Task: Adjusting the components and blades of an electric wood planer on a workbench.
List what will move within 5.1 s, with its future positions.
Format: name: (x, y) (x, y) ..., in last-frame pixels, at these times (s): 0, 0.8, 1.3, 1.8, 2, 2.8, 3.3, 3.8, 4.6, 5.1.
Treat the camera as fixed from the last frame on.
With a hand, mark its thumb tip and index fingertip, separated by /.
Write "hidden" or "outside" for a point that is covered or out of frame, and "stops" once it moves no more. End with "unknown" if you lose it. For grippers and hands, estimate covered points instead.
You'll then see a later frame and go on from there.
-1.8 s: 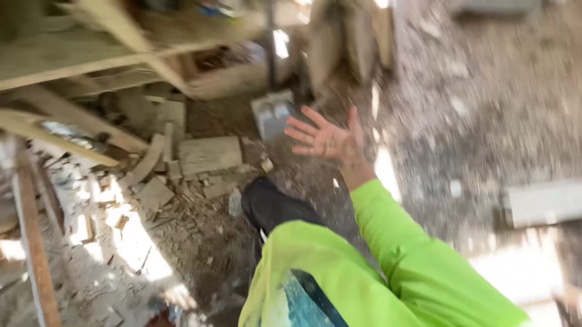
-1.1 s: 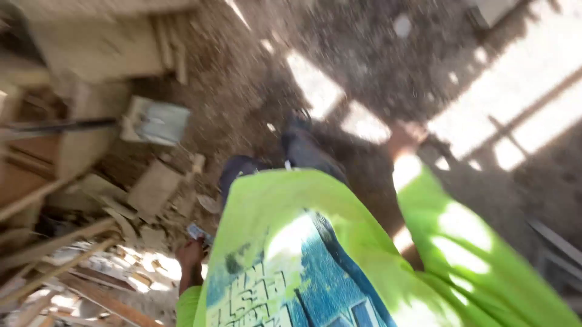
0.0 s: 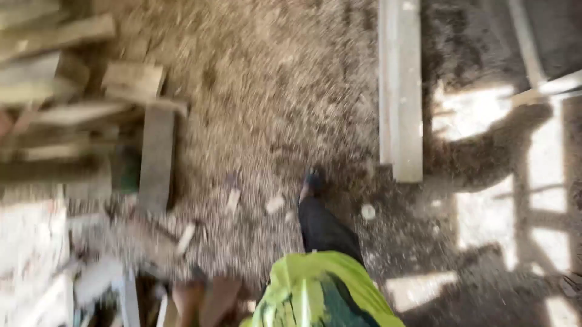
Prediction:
slotted metal planer blade plate: (263, 279) (255, 47) outside outside outside outside outside outside outside outside
metal planer blade clamp plate: (264, 279) (257, 36) outside outside outside outside outside outside outside outside
left hand: (199, 272)/(194, 279) (255, 40)/(256, 40) outside outside outside outside outside outside outside outside
right hand: outside/(360, 282) outside outside outside outside outside outside outside outside outside

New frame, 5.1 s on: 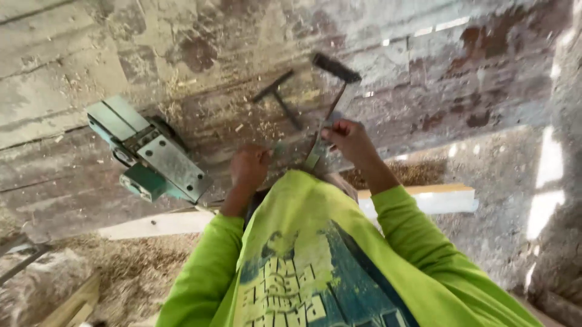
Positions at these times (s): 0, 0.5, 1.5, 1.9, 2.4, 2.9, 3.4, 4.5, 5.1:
teal electric planer: (147, 153) (147, 153) (159, 141) (159, 142) (161, 142) (159, 144) (166, 144) (157, 145) (157, 146)
slotted metal planer blade plate: (329, 125) hidden hidden hidden (274, 146) stops
metal planer blade clamp plate: (276, 149) (240, 157) (156, 131) (154, 135) (157, 133) (156, 135) (160, 138) (147, 136) (147, 136)
left hand: (273, 153)/(270, 150) (232, 172)/(242, 173) (147, 156)/(125, 139) (143, 152)/(124, 137) (134, 139)/(131, 138) (134, 141)/(130, 136) (150, 147)/(149, 144) (127, 142)/(124, 141) (126, 143)/(122, 144)
right hand: (325, 130)/(327, 134) (225, 150)/(217, 142) (165, 121)/(157, 118) (154, 127)/(148, 122) (163, 122)/(168, 115) (166, 124)/(172, 124) (172, 131)/(177, 129) (154, 127)/(158, 121) (154, 129)/(157, 124)

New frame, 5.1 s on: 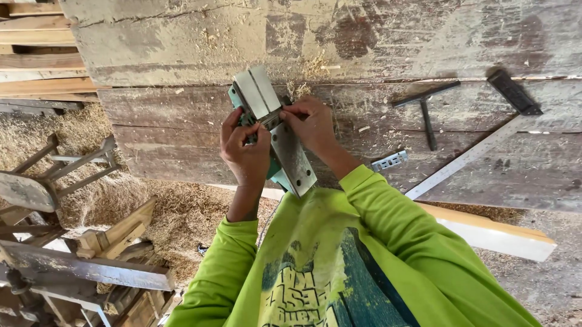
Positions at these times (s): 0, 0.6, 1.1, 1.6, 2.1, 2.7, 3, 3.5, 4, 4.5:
black T-handle wrench: (426, 112) (425, 106) (439, 99) (385, 76) (334, 101) (327, 102) (317, 102) (321, 98) (314, 108) (304, 102)
left hand: (259, 126)/(256, 128) (258, 122)/(255, 126) (260, 124)/(256, 127) (257, 126)/(236, 113) (260, 120)/(231, 93) (258, 115)/(231, 89) (257, 117)/(232, 88) (260, 117)/(233, 91) (255, 119)/(238, 96) (258, 120)/(240, 97)
right hand: (283, 114)/(286, 109) (422, 123)/(442, 117) (427, 113)/(437, 115) (363, 90)/(363, 81) (319, 105)/(323, 99) (312, 105)/(314, 98) (303, 100)/(310, 96) (300, 102)/(302, 90) (298, 109)/(298, 103) (284, 111)/(288, 100)

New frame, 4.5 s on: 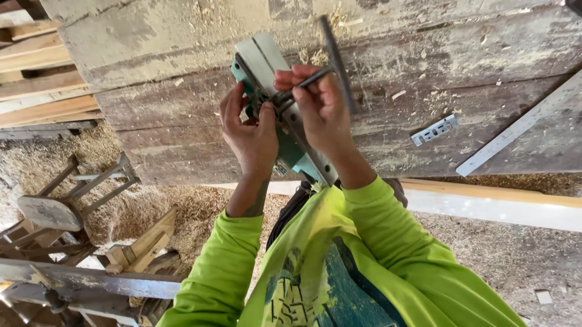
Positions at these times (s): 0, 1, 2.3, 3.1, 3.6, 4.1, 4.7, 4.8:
steel try square with black handle: (538, 109) (538, 109) outside outside (349, 12) (347, 12) (347, 21) (354, 17)
black T-handle wrench: (316, 76) (470, 22) (474, 37) stops
left hand: (264, 108)/(240, 84) (267, 116)/(238, 83) (291, 150)/(301, 156) (338, 60)/(335, 60) (274, 103)/(244, 89) (270, 102)/(244, 87) (274, 107)/(247, 92) (272, 107)/(245, 92)
right hand: (293, 91)/(297, 77) (467, 38)/(469, 24) outside (364, 127)/(354, 98) (317, 72)/(323, 75) (312, 69)/(317, 70) (313, 75)/(324, 79) (314, 76)/(319, 78)

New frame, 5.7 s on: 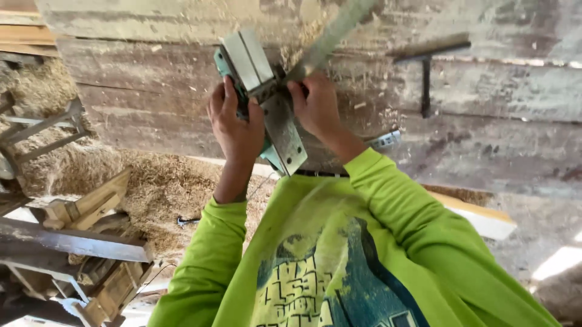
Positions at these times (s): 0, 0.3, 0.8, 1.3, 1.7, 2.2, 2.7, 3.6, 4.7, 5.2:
teal electric planer: (261, 102) (262, 105) (262, 109) (263, 104) (263, 106) (261, 110) (259, 110) (254, 111) (261, 107) (264, 117)
steel try square with black handle: (323, 45) (326, 48) (326, 62) (316, 60) (471, 58) (412, 145) stops
black T-handle wrench: (426, 74) (426, 74) (426, 74) (426, 74) (426, 74) (426, 74) (426, 74) (426, 74) (421, 58) (307, 79)
metal planer blade clamp plate: (265, 92) (265, 92) (265, 92) (265, 92) (265, 92) (265, 92) (263, 99) (258, 101) (263, 109) (263, 109)
right hand: (293, 88)/(294, 87) (295, 78)/(304, 86) (278, 91)/(282, 94) (286, 92)/(295, 97) (444, 89)/(465, 73) (352, 110)/(346, 104) (272, 98)/(272, 92) (264, 96)/(272, 96) (405, 78)/(402, 74) (294, 86)/(299, 77)

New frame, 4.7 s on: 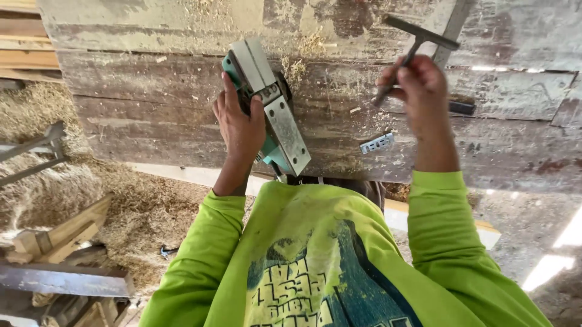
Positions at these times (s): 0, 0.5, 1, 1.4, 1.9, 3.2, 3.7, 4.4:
teal electric planer: (266, 105) (267, 115) (266, 113) (264, 115) (264, 114) (266, 117) (262, 114) (261, 119)
black T-handle wrench: (408, 56) (308, 78) (306, 81) (299, 84) (306, 83) (298, 91) (294, 81) (282, 80)
left hand: (259, 103)/(225, 76) (258, 108)/(226, 82) (258, 105)/(226, 78) (257, 107)/(226, 80) (257, 106)/(226, 80) (258, 111)/(228, 86) (254, 111)/(222, 91) (252, 118)/(219, 105)
right hand: (396, 73)/(393, 70) (296, 85)/(301, 76) (288, 86)/(293, 79) (284, 89)/(291, 73) (283, 81)/(287, 74) (278, 88)/(284, 83) (275, 87)/(282, 84) (264, 93)/(267, 85)

